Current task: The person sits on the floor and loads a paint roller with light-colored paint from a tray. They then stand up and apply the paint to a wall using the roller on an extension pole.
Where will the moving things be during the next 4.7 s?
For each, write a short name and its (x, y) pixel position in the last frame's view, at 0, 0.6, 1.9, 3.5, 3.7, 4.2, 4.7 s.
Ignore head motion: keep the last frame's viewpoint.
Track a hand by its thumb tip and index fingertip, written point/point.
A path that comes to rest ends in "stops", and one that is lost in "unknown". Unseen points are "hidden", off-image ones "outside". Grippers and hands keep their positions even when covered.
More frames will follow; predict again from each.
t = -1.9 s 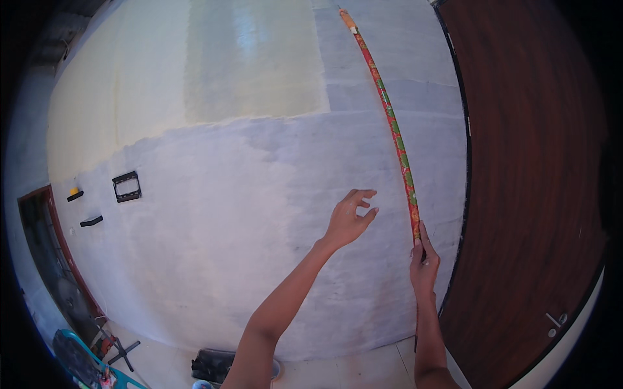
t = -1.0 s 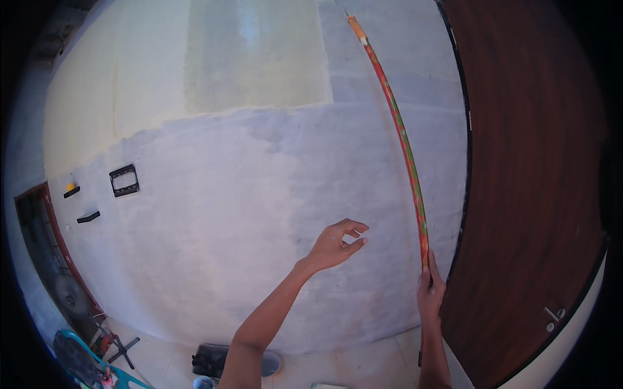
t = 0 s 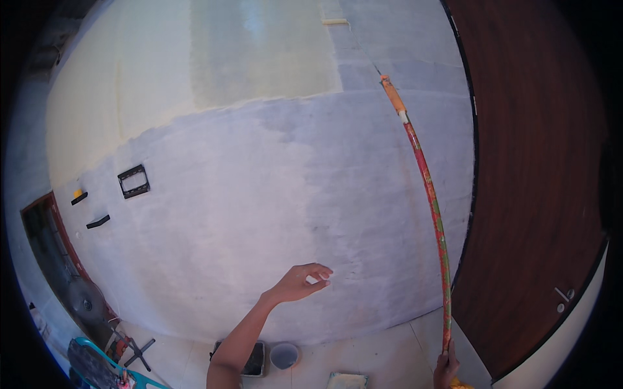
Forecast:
paint roller on red and green extension pole: (441, 243) (426, 99) (441, 272) (440, 89) (452, 117) (463, 76) (485, 141)
left hand: (329, 282)/(332, 273) (340, 289)/(345, 280) (362, 296)/(369, 287) (348, 307)/(354, 299) (346, 307)/(353, 299) (363, 303)/(371, 295) (352, 307)/(359, 300)
right hand: (444, 352)/(451, 338) (458, 197)/(460, 177) outside/(450, 377) (475, 179)/(477, 161) (488, 222)/(491, 201) (505, 152)/(504, 130) (516, 254)/(520, 229)

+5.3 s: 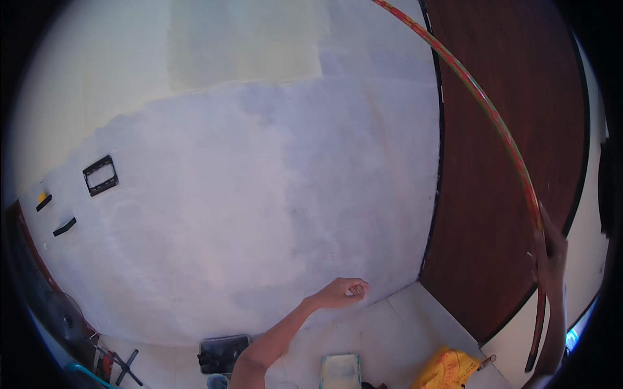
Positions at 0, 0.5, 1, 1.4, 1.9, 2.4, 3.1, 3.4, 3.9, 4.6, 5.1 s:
paint roller on red and green extension pole: (498, 124) (510, 48) (571, 84) (577, 159) (580, 171) (555, 269) (545, 120) (505, 49) (480, 40) (517, 289) (504, 332)
left hand: (363, 297)/(368, 290) (390, 289)/(395, 280) (516, 185)/(504, 183) (507, 82)/(501, 76) (531, 89)/(505, 73) (547, 233)/(504, 188) (506, 62)/(453, 42) (481, 30)/(429, 13) (438, 31)/(418, 32) (505, 196)/(487, 185) (501, 260)/(491, 243)
right hand: (538, 229)/(540, 205) (583, 148)/(574, 118) unknown

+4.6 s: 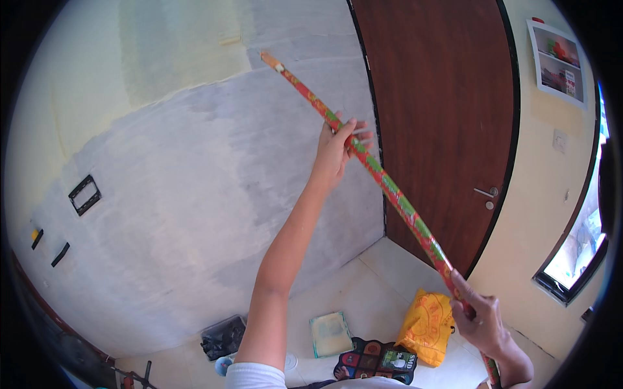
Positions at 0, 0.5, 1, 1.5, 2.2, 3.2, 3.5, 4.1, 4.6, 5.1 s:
paint roller on red and green extension pole: (378, 173) (393, 214) (394, 218) (395, 209) (403, 216) (379, 132) (342, 70) (312, 18) (371, 126) (390, 192)
left hand: (349, 116)/(345, 115) (366, 160)/(365, 154) (372, 175)/(368, 169) (373, 166)/(371, 163) (383, 178)/(378, 174) (352, 146)/(341, 143) (310, 149)/(305, 144) (286, 148)/(289, 141) (333, 130)/(334, 130) (379, 177)/(356, 155)
right hand: (456, 307)/(456, 273) (453, 341)/(457, 316) (453, 332)/(455, 309) (451, 310)/(451, 290) (461, 313)/(462, 293) (431, 221)/(429, 196) (390, 138)/(386, 115) (345, 53)/(342, 37) (430, 229)/(429, 202) (445, 296)/(445, 275)

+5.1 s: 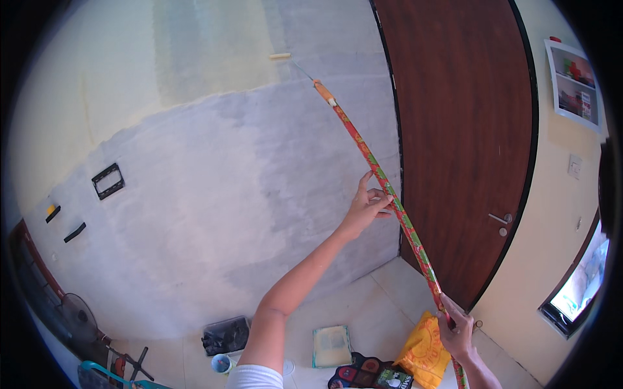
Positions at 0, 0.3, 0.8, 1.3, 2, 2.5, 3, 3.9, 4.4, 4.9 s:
paint roller on red and green extension pole: (400, 211) (404, 200) (409, 197) (382, 89) (392, 112) (385, 87) (378, 76) (411, 239) (411, 232) (407, 172)
left hand: (391, 196)/(372, 173) (394, 185)/(373, 162) (395, 196)/(377, 172) (374, 191)/(367, 166) (362, 171)/(357, 162) (367, 166)/(365, 159) (374, 170)/(372, 164) (400, 219)/(390, 205) (398, 208)/(387, 195) (399, 152)/(375, 137)
right hand: (442, 316)/(445, 295) (446, 297)/(449, 274) (455, 297)/(457, 276) (427, 157)/(425, 137) (441, 190)/(438, 168) (425, 143)/(421, 123) (419, 134)/(415, 113) (454, 344)/(456, 326) (452, 328)/(453, 311) (449, 263)/(451, 241)

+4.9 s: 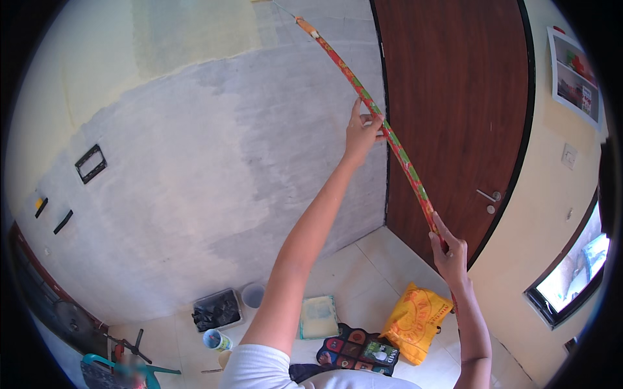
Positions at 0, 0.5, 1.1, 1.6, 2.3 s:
paint roller on red and green extension pole: (391, 138) (398, 202) (368, 57) (347, 24) (430, 285)
left hand: (383, 116)/(358, 101) (395, 189)/(372, 164) (330, 187)/(317, 165) (307, 182)/(302, 168) (382, 218)/(395, 217)
right hand: (435, 238)/(437, 215) (439, 295)/(440, 277) (411, 126)/(409, 105) (390, 89)/(390, 67) outside/(509, 372)

